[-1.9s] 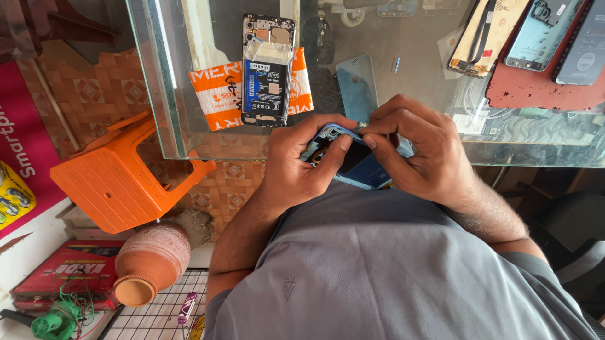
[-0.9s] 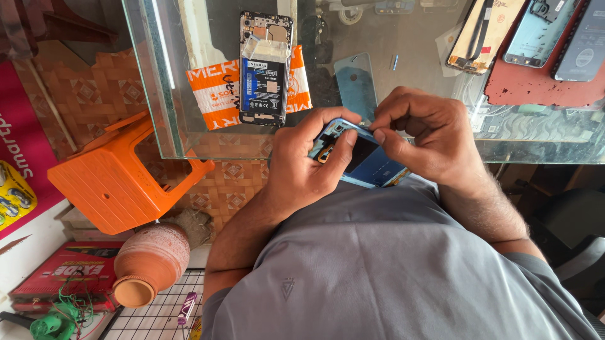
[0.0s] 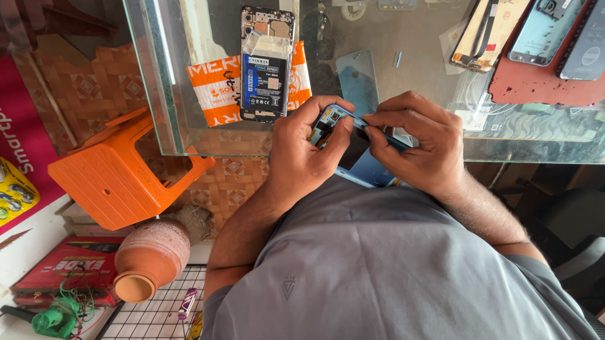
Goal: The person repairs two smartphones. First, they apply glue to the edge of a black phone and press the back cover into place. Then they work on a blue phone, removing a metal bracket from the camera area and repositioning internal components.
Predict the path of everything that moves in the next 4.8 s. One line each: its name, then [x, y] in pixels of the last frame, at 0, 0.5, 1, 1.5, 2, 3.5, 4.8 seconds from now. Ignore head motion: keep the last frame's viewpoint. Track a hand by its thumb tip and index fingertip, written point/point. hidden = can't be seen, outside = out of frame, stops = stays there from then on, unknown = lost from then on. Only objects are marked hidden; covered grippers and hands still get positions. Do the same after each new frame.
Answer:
light blue phone back housing: [361, 149] [363, 151] [363, 152] [365, 149] [370, 153] [375, 179] [377, 180]
left hand: [349, 121]/[349, 110] [355, 121]/[353, 113] [354, 127]/[354, 112] [341, 133]/[348, 89] [340, 137]/[348, 90] [367, 179]/[363, 165] [365, 181]/[368, 156]
right hand: [371, 129]/[371, 117] [375, 130]/[373, 121] [378, 135]/[378, 120] [375, 127]/[369, 111] [377, 128]/[365, 111] [385, 172]/[391, 162] [390, 173]/[395, 164]

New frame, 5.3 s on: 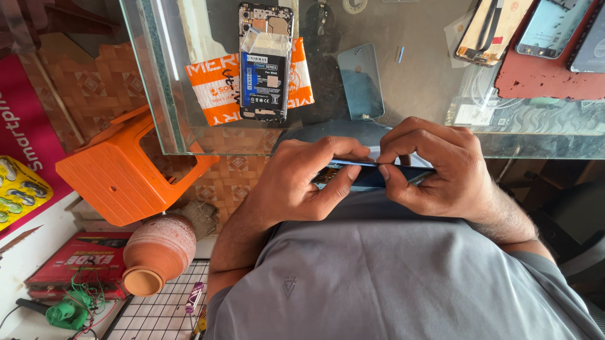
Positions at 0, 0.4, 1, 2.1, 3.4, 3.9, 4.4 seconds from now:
light blue phone back housing: [372, 175] [373, 176] [373, 177] [370, 171] [349, 153] [324, 138] [362, 143]
left hand: [355, 172]/[358, 151] [359, 172]/[364, 158] [362, 171]/[364, 160] [360, 158]/[361, 147] [325, 131]/[325, 125] [290, 115]/[295, 108] [330, 124]/[338, 116]
right hand: [387, 167]/[391, 158] [386, 169]/[386, 154] [383, 163]/[384, 153] [389, 148]/[383, 142] [434, 70]/[435, 69] [365, 61]/[373, 61] [417, 85]/[429, 82]

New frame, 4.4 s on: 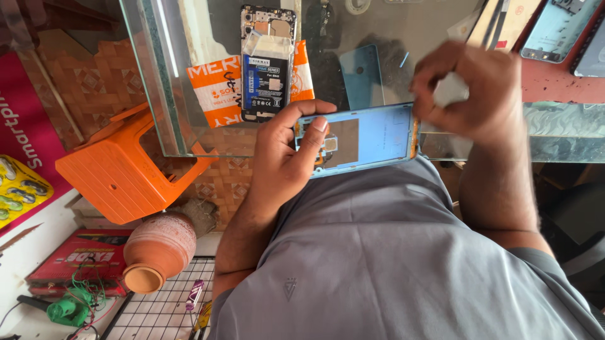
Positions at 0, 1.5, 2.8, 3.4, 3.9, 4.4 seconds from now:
light blue phone back housing: [357, 140] [410, 164] [375, 167] [372, 142] [360, 69] [360, 133]
left hand: [325, 122]/[334, 113] [362, 180]/[376, 169] [356, 158]/[365, 141] [348, 126]/[355, 113] [353, 112]/[358, 96] [332, 120]/[338, 109]
right hand: [413, 82]/[424, 79] [384, 171]/[417, 164] [390, 142]/[410, 135] [402, 128]/[404, 107] [473, 88]/[478, 60] [406, 115]/[411, 92]

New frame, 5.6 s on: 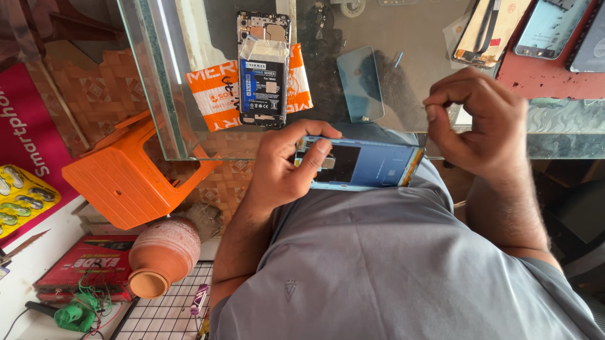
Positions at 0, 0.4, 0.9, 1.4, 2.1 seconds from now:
light blue phone back housing: [359, 164] [357, 152] [362, 153] [356, 151] [365, 152]
left hand: [329, 142]/[336, 136] [326, 129]/[333, 114] [354, 140]/[355, 126] [350, 141]/[348, 135] [328, 112]/[335, 107]
right hand: [427, 106]/[431, 103] [401, 117]/[400, 109] [376, 129]/[381, 124] [360, 138]/[363, 130] [404, 106]/[412, 103]

